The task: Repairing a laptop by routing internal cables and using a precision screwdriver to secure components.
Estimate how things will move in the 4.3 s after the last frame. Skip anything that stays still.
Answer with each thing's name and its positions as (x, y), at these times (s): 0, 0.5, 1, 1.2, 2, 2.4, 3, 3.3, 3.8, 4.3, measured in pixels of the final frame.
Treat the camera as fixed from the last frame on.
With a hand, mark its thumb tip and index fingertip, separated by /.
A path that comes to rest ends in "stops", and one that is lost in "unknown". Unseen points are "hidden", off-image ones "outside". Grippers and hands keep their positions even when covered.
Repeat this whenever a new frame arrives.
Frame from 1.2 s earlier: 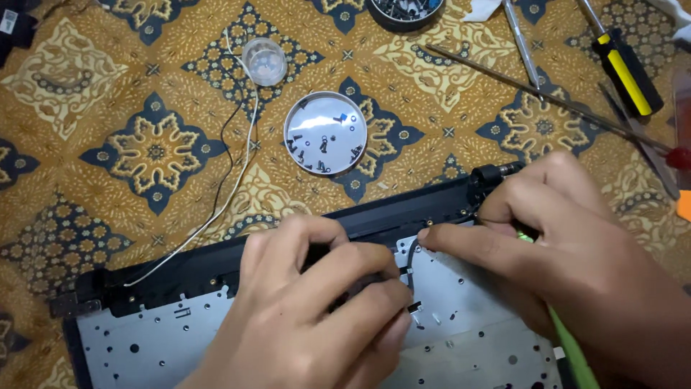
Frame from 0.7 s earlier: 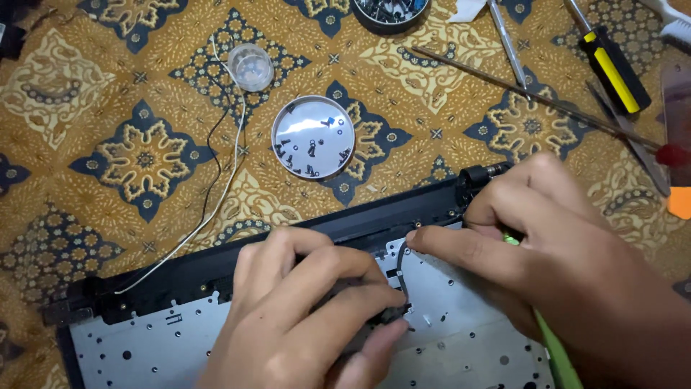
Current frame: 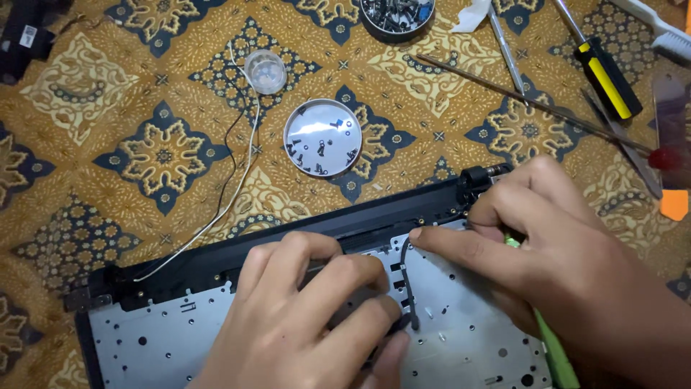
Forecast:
green precision screwdriver: (544, 328) (554, 382) (540, 363) (535, 355) (519, 342) (522, 343) (533, 343) (547, 350) (547, 366) (544, 361)
black cable with connector: (407, 283) (399, 291) (393, 286) (393, 284) (390, 287) (390, 291) (392, 293) (394, 293) (396, 294) (392, 282)
left hand: (409, 325)/(391, 311) (394, 316)/(385, 308) (404, 348)/(396, 290) (366, 321)/(390, 295) (374, 310)/(374, 310) (381, 337)/(407, 310) (386, 327)/(402, 319) (376, 318)/(401, 316) (381, 322)/(364, 329) (378, 347)/(377, 319)
right hand: (461, 279)/(412, 230) (425, 343)/(412, 311) (430, 328)/(417, 296) (429, 318)/(412, 300) (429, 303)/(431, 298) (420, 308)/(408, 285) (425, 318)/(415, 298) (443, 313)/(405, 294) (449, 322)/(403, 301) (443, 319)/(402, 296)

